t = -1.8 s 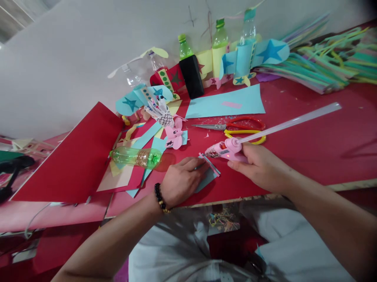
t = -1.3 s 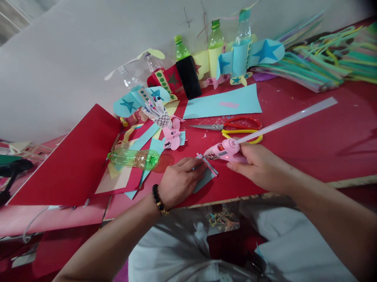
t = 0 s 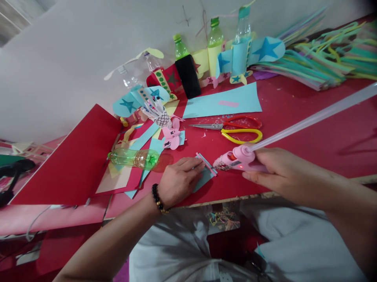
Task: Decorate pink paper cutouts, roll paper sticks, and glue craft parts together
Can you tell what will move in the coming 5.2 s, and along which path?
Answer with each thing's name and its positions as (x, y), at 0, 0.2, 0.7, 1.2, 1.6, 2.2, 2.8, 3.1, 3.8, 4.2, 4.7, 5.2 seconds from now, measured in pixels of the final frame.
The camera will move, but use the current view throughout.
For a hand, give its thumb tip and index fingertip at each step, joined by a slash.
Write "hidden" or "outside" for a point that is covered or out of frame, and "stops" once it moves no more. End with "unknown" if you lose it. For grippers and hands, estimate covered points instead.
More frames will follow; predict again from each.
pink hot glue gun: (239, 158) (241, 160) (245, 163) (247, 157) (257, 148) (266, 143) (276, 137) (278, 136) (282, 136) stops
rounded light blue paper piece: (203, 178) (203, 178) (203, 178) (203, 178) (204, 177) (204, 177) (206, 173) stops
left hand: (200, 175)/(207, 167) (200, 176)/(207, 167) (200, 175)/(206, 166) (200, 175)/(207, 167) (200, 174)/(207, 164) (201, 174)/(208, 164) (206, 180)/(213, 167) (208, 181)/(214, 167) (207, 181)/(216, 168) stops

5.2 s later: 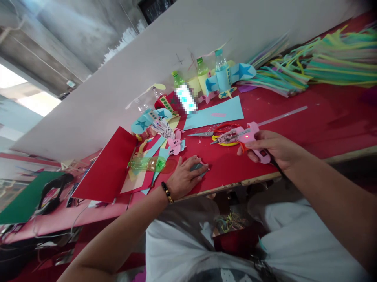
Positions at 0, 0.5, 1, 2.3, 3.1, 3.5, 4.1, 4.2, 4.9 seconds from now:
rounded light blue paper piece: (200, 168) (201, 170) (197, 171) (181, 171) (178, 164) (179, 166) (179, 163) (179, 162) (185, 157)
pink rolled paper stick: hidden hidden hidden (201, 164) (199, 162) (200, 161) (198, 157) (198, 155) (197, 153)
rounded light blue paper piece: (165, 152) (165, 152) (165, 152) (165, 152) (165, 152) (165, 152) (165, 152) (165, 152) (181, 146)
left hand: (201, 176)/(209, 166) (200, 176)/(206, 163) (202, 176)/(209, 165) (197, 159)/(199, 161) (198, 157)/(198, 161) (196, 157)/(199, 161) (195, 153)/(197, 157) (194, 152)/(196, 156) (186, 149)/(183, 146)

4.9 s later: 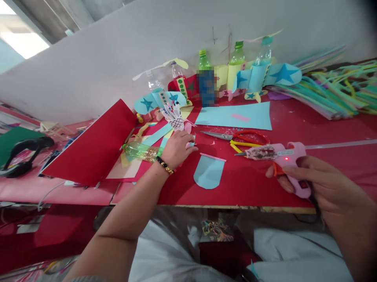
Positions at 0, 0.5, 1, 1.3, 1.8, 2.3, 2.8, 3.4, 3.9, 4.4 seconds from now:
rounded light blue paper piece: (209, 172) (209, 172) (209, 172) (209, 172) (209, 172) (209, 172) (209, 172) (209, 172) (203, 166) (194, 163)
pink rolled paper stick: (213, 157) (213, 157) (213, 157) (213, 157) (213, 157) (213, 157) (213, 157) (213, 157) (211, 158) (200, 150)
rounded light blue paper piece: (191, 142) (189, 137) (221, 175) (220, 179) stops
pink rolled paper stick: hidden hidden hidden hidden hidden hidden (216, 179) (226, 178) stops
green plastic bottle: (142, 152) (143, 147) (159, 132) stops
pink decorated paper cutouts: (187, 129) (187, 129) (187, 129) (187, 129) (187, 129) (189, 128) (188, 138) stops
left hand: (198, 148)/(195, 144) (189, 138)/(189, 139) (226, 188)/(218, 186) (227, 213)/(227, 186) (205, 178)/(209, 162) (194, 143)/(193, 146) (219, 162)/(219, 161) (211, 166)/(214, 163) (204, 157)/(205, 154) (201, 150)/(205, 151)

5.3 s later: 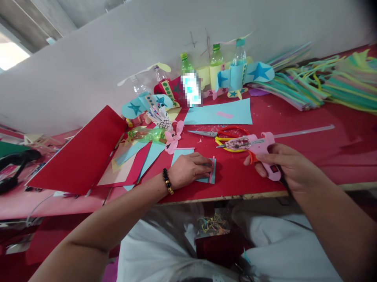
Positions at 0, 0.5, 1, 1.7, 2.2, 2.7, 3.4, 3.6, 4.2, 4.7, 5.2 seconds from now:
pink hot glue gun: (257, 144) (256, 145) (256, 147) (251, 155) stops
left hand: (211, 177)/(213, 172) (211, 179)/(214, 172) (211, 181)/(215, 172) (211, 180)/(215, 172) (208, 178)/(215, 171) (205, 177)/(215, 170) (207, 180)/(216, 171) (207, 180)/(216, 171) (207, 180)/(214, 171) (211, 182)/(214, 173) (213, 189)/(214, 172)
right hand: (255, 156)/(250, 161) (255, 156)/(251, 160) (252, 159)/(251, 164) (247, 165)/(252, 168) (247, 165)/(252, 168) (247, 164)/(251, 166) (248, 164)/(250, 166) (248, 164)/(249, 166) (247, 164)/(252, 166) (248, 163)/(250, 167) (248, 163)/(249, 167)

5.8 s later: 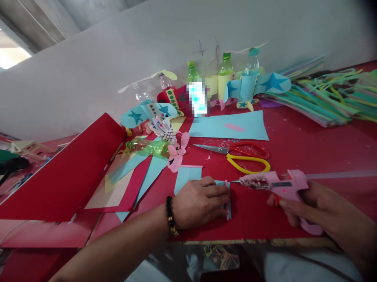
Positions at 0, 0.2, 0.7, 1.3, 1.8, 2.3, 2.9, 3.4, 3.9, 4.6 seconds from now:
left hand: (230, 216)/(231, 201) (231, 217)/(230, 201) (231, 218)/(229, 201) (232, 218)/(228, 200) (232, 220)/(229, 201) (231, 220)/(229, 201) (232, 223)/(230, 202) stops

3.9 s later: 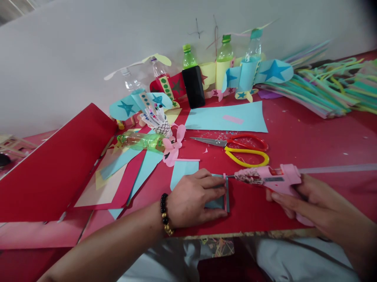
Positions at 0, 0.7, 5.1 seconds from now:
right hand: (272, 194)/(280, 201) (271, 194)/(283, 202) (270, 201)/(270, 193)

